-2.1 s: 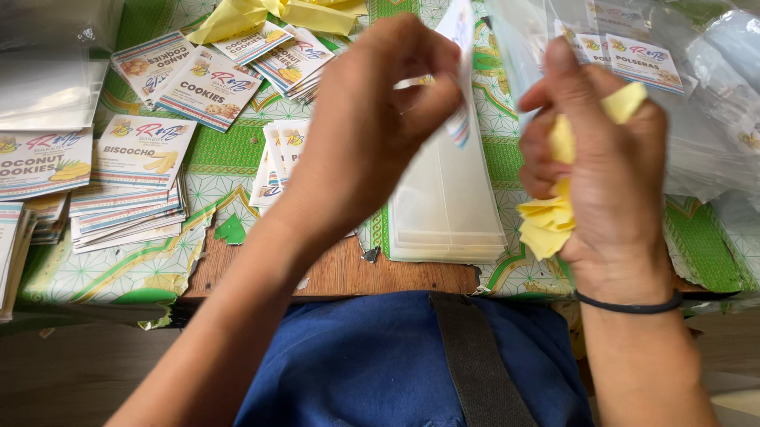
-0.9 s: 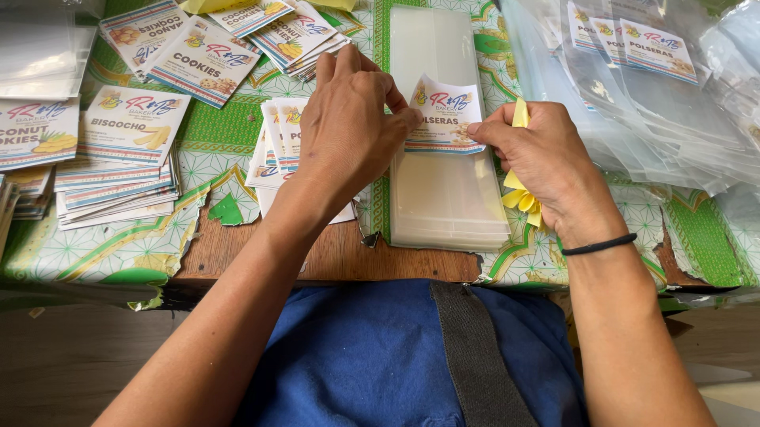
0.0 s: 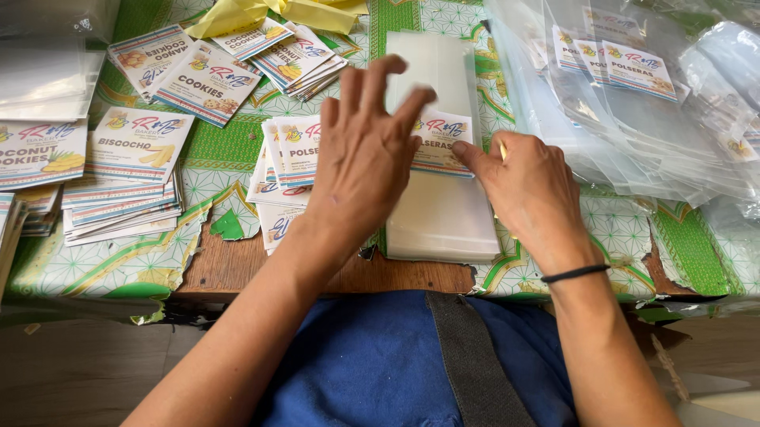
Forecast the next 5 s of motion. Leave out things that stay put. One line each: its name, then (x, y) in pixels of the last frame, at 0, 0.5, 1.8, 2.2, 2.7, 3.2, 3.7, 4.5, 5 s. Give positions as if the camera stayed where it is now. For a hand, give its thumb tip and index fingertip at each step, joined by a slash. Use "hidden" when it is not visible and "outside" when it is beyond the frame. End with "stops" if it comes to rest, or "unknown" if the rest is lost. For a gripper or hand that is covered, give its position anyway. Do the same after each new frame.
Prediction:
crumpled yellow backing papers: (503, 152) (517, 191) (635, 75) (478, 89) (532, 85) (607, 80) (652, 84) hidden hidden
Polseras sticker label: (441, 144) (438, 146) (607, 67) (623, 67) stops
clear plastic bag: (438, 147) (438, 147) (596, 82) (622, 82) stops
black hair tie: hidden hidden hidden hidden (599, 128) (396, 59) (304, 62) (109, 69) (109, 69)
left hand: (413, 140)/(422, 96) (420, 146)/(396, 95) (452, 93)/(446, 51) (584, 214)/(610, 177) (576, 67)/(589, 102) outside/(385, 18) outside (565, 150)/(574, 153) (321, 53)/(319, 80)
right hand: (457, 151)/(499, 181) (479, 163)/(499, 162) (581, 98)/(594, 90) (463, 109)/(483, 96) (468, 90)/(486, 90) outside/(662, 12) (692, 14)/(694, 32) (527, 4)/(535, 22) unknown

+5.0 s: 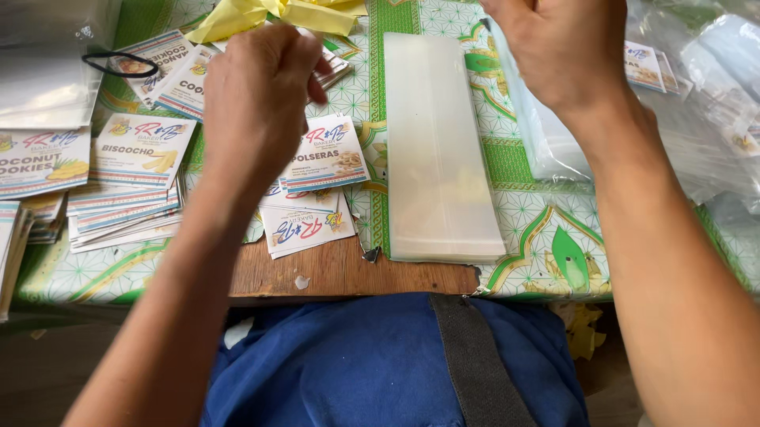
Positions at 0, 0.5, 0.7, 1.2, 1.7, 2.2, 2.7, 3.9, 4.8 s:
crumpled yellow backing papers: hidden (534, 145) (534, 154) (530, 160) (502, 168) (530, 152) (552, 140) (561, 137) (581, 127)
Polseras sticker label: (325, 154) (324, 155) (320, 75) (304, 80) (427, 92) (448, 106) (458, 89) (466, 141) (497, 97)
Polseras sticker label: hidden hidden (328, 123) (291, 136) (254, 151) stops
left hand: (314, 51)/(313, 80) (342, 146)/(333, 132) (309, 52)/(308, 44) (268, 27)/(268, 29) (395, 51)/(402, 58) (446, 59)/(460, 93) (471, 71)/(452, 85) (478, 73)/(476, 92) (491, 90)/(480, 91)

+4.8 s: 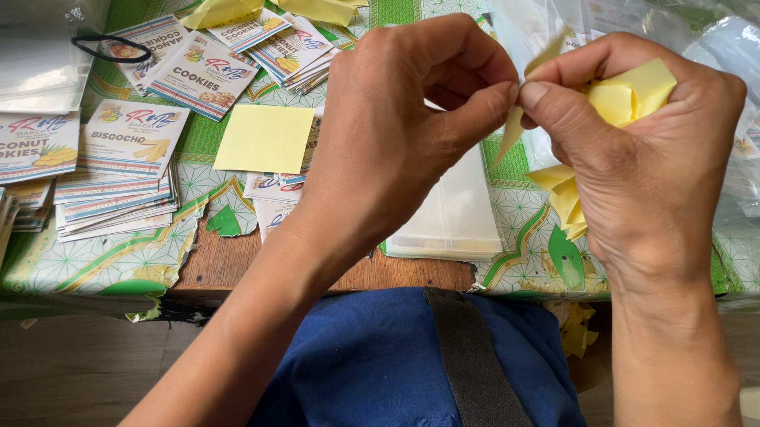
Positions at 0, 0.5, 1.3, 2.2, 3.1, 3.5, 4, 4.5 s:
crumpled yellow backing papers: (600, 130) (598, 127) (612, 125) (605, 141) (597, 160) (606, 161) (607, 161) (600, 161)
Polseras sticker label: (528, 93) (518, 70) (529, 100) (506, 95) (510, 114) (517, 103) (515, 115) (514, 123)
left hand: (510, 88)/(498, 89) (507, 96)/(482, 93) (507, 84)/(501, 75) (502, 88)/(496, 85) (530, 74)/(513, 88) (523, 66)/(514, 82) (529, 75)/(516, 92) (528, 93)/(511, 108)
right hand: (524, 86)/(534, 83) (513, 95)/(522, 89) (533, 94)/(545, 85) (531, 91)/(539, 89) (562, 86)/(550, 86) (555, 87)/(548, 83) (561, 95)/(551, 90) (559, 108)/(551, 99)

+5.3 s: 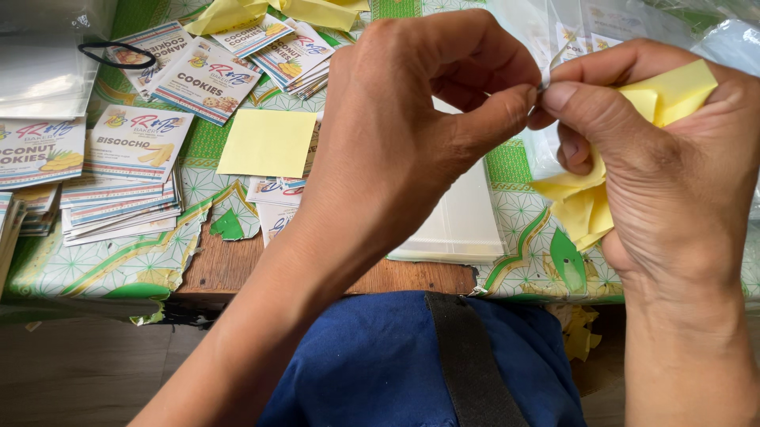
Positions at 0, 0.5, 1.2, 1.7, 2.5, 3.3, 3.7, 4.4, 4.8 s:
crumpled yellow backing papers: (612, 148) (615, 126) (593, 177) (613, 169) (533, 176) (518, 181) (516, 193) (732, 153) (705, 144)
Polseras sticker label: (549, 74) (529, 74) (506, 74) (444, 58) (445, 127) (441, 144) (438, 142) (649, 30) (625, 74)
clear plastic bag: (460, 202) (460, 202) (460, 202) (460, 202) (460, 202) (460, 202) (460, 202) (650, 45) (624, 83)
left hand: (530, 85)/(519, 84) (515, 104)/(483, 97) (420, 28)/(440, 55) (396, 26)/(411, 43) (417, 122)/(396, 126) (407, 138)/(390, 138) (412, 139)/(388, 112) (417, 85)/(393, 22) (536, 139)/(530, 55)
right hand: (554, 91)/(555, 88) (527, 100)/(539, 90) (614, 67)/(620, 96) (665, 45)/(621, 109) (478, 137)/(486, 150) (470, 152)/(479, 166) (466, 151)/(496, 178) (709, 32)/(730, 22) (746, 64)/(714, 61)

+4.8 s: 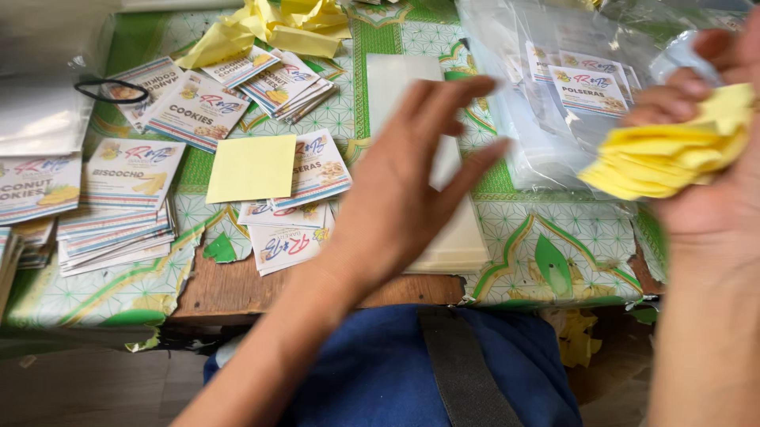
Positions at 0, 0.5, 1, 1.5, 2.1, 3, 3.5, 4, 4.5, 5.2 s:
crumpled yellow backing papers: (665, 152) (652, 154) (637, 156) (679, 151) (462, 174) (474, 179) (476, 173) (492, 174) (545, 155) (544, 141)
Polseras sticker label: (588, 90) (588, 90) (588, 90) (597, 102) (535, 107) stops
clear plastic bag: (588, 97) (588, 97) (588, 97) (597, 109) (556, 111) stops
Polseras sticker label: (252, 168) (252, 168) (252, 168) (252, 168) (258, 166) (273, 88) (310, 158) (364, 130) (442, 90) (464, 114)
left hand: (505, 153)/(495, 77) (498, 114)/(501, 42) (335, 11)/(343, 2) (279, 46)/(275, 35) (282, 211)/(275, 133) (274, 68)/(254, 45) (294, 183)/(287, 167) unknown
right hand: (694, 79)/(667, 76) (531, 83)/(414, 84) (695, 69)/(657, 131) (638, 149)/(645, 138) (405, 175)/(416, 180) (412, 157)/(418, 156) (413, 162)/(422, 161) (460, 117)/(443, 118) (503, 97)/(526, 99) (494, 101)/(495, 96)

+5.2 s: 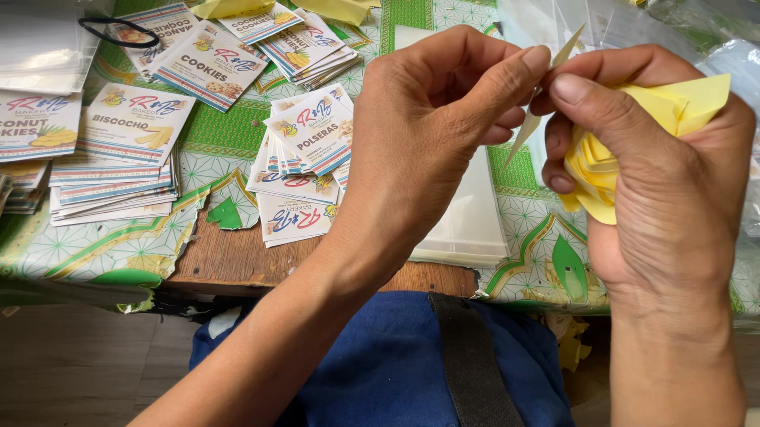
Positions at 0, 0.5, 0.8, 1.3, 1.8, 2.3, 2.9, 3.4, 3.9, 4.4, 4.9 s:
crumpled yellow backing papers: (623, 136) (643, 134) (641, 140) (625, 139) (617, 140) (608, 153) (601, 161) (595, 165) (554, 174) (546, 149) (528, 143)
Polseras sticker label: (544, 95) (555, 90) (554, 92) (566, 72) (552, 90) (517, 64) (518, 81) (445, 50) (499, 50) (462, 100) (450, 125)
left hand: (536, 54)/(535, 77) (552, 63)/(531, 86) (545, 77)/(523, 93) (556, 82)/(545, 94) (542, 80)/(540, 88) (491, 33)/(491, 54) (435, 39)/(455, 60) (403, 12)/(415, 40) (489, 69)/(464, 72) (442, 85)/(416, 81) (419, 117)/(402, 108)
right hand: (572, 85)/(571, 80) (564, 94)/(572, 85) (554, 104)/(562, 101) (570, 104)/(569, 102) (563, 99)/(562, 102) (592, 88)/(589, 97) (628, 110)/(660, 111) (623, 80)/(587, 91) (559, 72)/(554, 142) (498, 111)/(508, 122) (478, 134)/(491, 145)

